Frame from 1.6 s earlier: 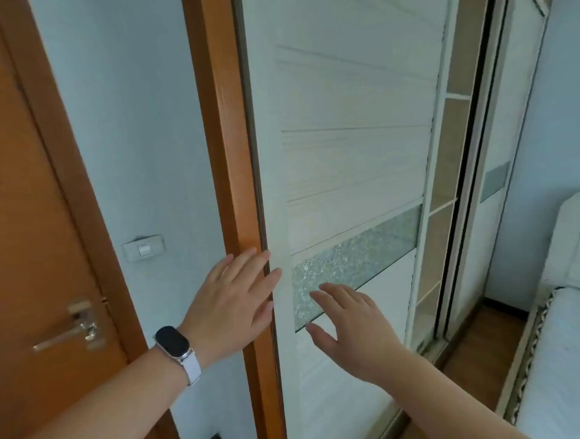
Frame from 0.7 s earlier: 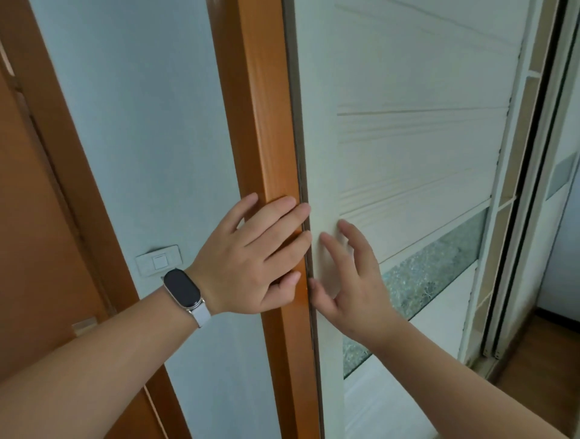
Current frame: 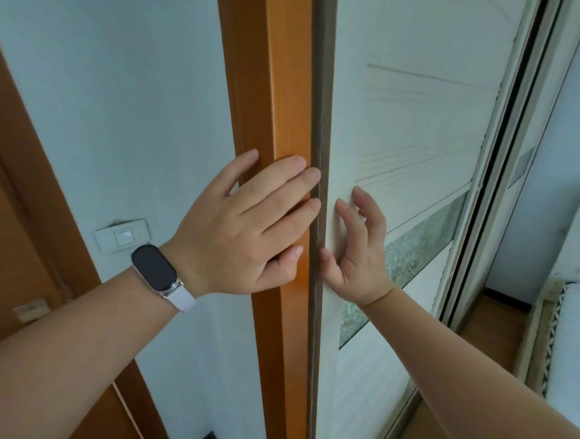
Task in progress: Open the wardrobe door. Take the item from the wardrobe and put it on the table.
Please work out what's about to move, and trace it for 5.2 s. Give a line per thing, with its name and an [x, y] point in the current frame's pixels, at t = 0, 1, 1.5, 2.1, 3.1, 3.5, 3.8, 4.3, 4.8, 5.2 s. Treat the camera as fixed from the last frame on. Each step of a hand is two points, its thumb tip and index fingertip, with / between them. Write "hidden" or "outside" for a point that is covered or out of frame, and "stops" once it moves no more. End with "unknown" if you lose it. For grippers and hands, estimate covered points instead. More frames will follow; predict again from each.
white sliding wardrobe door: [399, 204] [441, 188] [450, 183] [452, 183] [474, 173] [475, 172] [475, 172] [479, 171] [437, 337] [437, 337]
left hand: [297, 226]/[308, 186] [399, 285]/[395, 251] [409, 260]/[410, 228] [427, 246]/[427, 215] [446, 232]/[448, 203] [455, 227]/[459, 199] [458, 223]/[461, 195] [460, 224]/[462, 194] [389, 253]/[379, 245] [334, 307]/[320, 295]
right hand: [322, 238]/[336, 199] [392, 204]/[404, 175] [419, 197]/[428, 170] [427, 194]/[441, 168] [448, 181]/[460, 159] [462, 174]/[472, 155] [467, 171]/[476, 153] [469, 172]/[481, 155] [422, 233]/[413, 220] [373, 276]/[361, 268]

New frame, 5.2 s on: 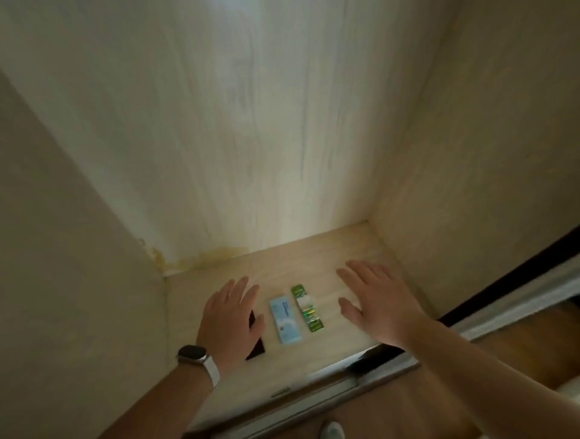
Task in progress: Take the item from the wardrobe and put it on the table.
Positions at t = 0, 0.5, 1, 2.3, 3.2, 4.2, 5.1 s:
black tool box sleeve: [255, 337] [255, 337] [255, 337] [256, 328] [258, 332] [260, 345] [263, 345]
green battery pack: [307, 308] [307, 308] [307, 308] [312, 304] [296, 310] [295, 311] [292, 314]
left hand: [263, 311]/[258, 281] [248, 343]/[242, 320] [253, 346]/[246, 331] [260, 335]/[250, 332] [261, 337]/[254, 332] [260, 352]/[253, 346] [263, 351]/[256, 345]
right hand: [339, 297]/[337, 267] [305, 320]/[305, 302] [311, 328]/[316, 316] [305, 324]/[317, 312] [291, 323]/[295, 319] [284, 334]/[301, 322] [286, 329]/[294, 322]

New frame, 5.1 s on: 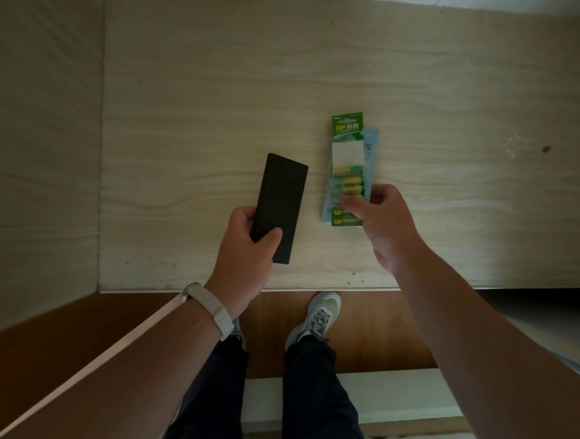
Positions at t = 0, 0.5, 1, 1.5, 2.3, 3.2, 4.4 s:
black tool box sleeve: [279, 208] [272, 206] [230, 157] hidden hidden hidden hidden
green battery pack: [348, 169] [351, 165] [386, 116] hidden hidden hidden hidden
light blue box: [353, 177] [356, 173] [386, 137] hidden hidden hidden hidden
left hand: [277, 225]/[266, 210] [268, 224]/[256, 209] [230, 186]/[208, 162] unknown
right hand: [337, 199]/[355, 190] [343, 196]/[358, 171] [373, 180]/[394, 137] unknown

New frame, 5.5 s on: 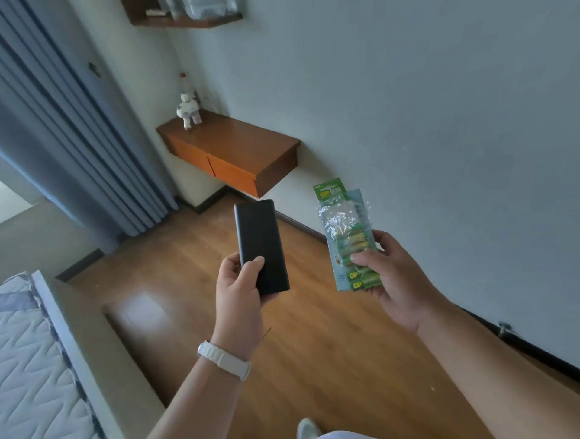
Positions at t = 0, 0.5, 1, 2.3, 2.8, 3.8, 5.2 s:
black tool box sleeve: [261, 247] [178, 199] [150, 159] [139, 113] [168, 107] [215, 114] [210, 116]
green battery pack: [347, 234] [249, 180] [200, 138] [181, 114] [206, 112] [248, 139] [243, 141]
light blue box: [350, 240] [251, 184] [202, 142] [180, 115] [206, 112] [248, 139] [248, 141]
left hand: [259, 260]/[255, 256] [175, 207]/[175, 206] [148, 165]/[147, 164] [135, 116]/[137, 117] [165, 109]/[166, 110] [211, 115]/[213, 116] [207, 116]/[209, 116]
right hand: [352, 259]/[350, 238] [252, 195]/[255, 184] [202, 147]/[205, 141] [175, 118]/[183, 115] [201, 114]/[208, 113] [241, 140]/[251, 140] [232, 145]/[242, 147]

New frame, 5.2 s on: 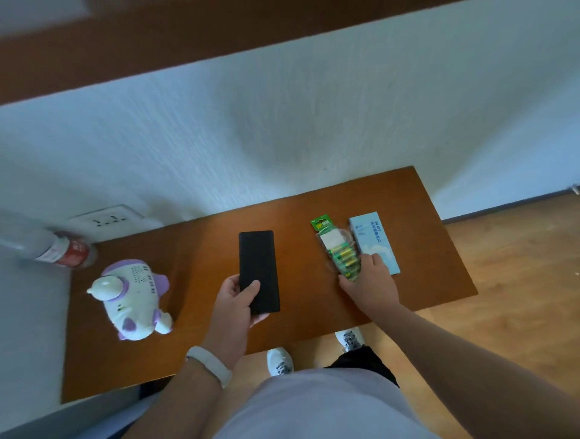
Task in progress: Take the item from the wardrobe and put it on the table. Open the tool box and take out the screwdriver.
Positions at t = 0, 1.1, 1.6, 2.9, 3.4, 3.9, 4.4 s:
black tool box sleeve: [259, 272] [251, 260] [238, 279] [215, 293] [213, 302] [192, 325] [198, 335]
black screwdriver bit tray: hidden hidden hidden [219, 224] [211, 231] [183, 249] [180, 260]
green battery pack: [337, 247] [298, 238] stops
left hand: [255, 282]/[253, 275] [250, 272]/[246, 262] [218, 271]/[234, 264] [200, 249]/[212, 250] [204, 259]/[210, 249] [170, 253]/[189, 253] [178, 269]/[184, 256]
right hand: [340, 275]/[358, 262] [270, 245]/[266, 257] [241, 257]/[242, 264] [216, 247]/[211, 262] [204, 261]/[197, 257] [179, 275]/[180, 270] [181, 282]/[164, 274]

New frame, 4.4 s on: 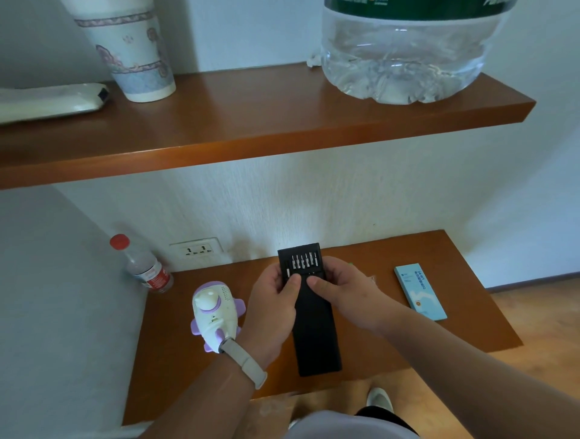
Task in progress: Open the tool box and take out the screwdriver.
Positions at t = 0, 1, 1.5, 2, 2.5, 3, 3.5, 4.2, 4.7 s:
black tool box sleeve: [314, 324] [339, 285] [376, 272] [383, 269] [376, 263] [378, 274] [367, 276] [288, 302] [286, 310]
black screwdriver bit tray: [303, 264] [300, 239] [327, 232] [330, 232] [327, 228] [288, 235] [290, 274] [232, 332] [228, 330]
left hand: [295, 274]/[300, 265] [303, 244]/[306, 240] [327, 236]/[330, 234] [334, 234]/[331, 233] [334, 232]/[329, 230] [275, 225]/[275, 223] [275, 261]/[276, 258] [215, 316]/[213, 310] [214, 314]/[215, 307]
right hand: [308, 277]/[297, 271] [355, 290]/[351, 302] [392, 271]/[385, 284] [398, 264]/[391, 276] [387, 253]/[382, 269] [381, 264]/[381, 277] [377, 284]/[381, 285] [296, 313]/[294, 303] [291, 321]/[293, 303]

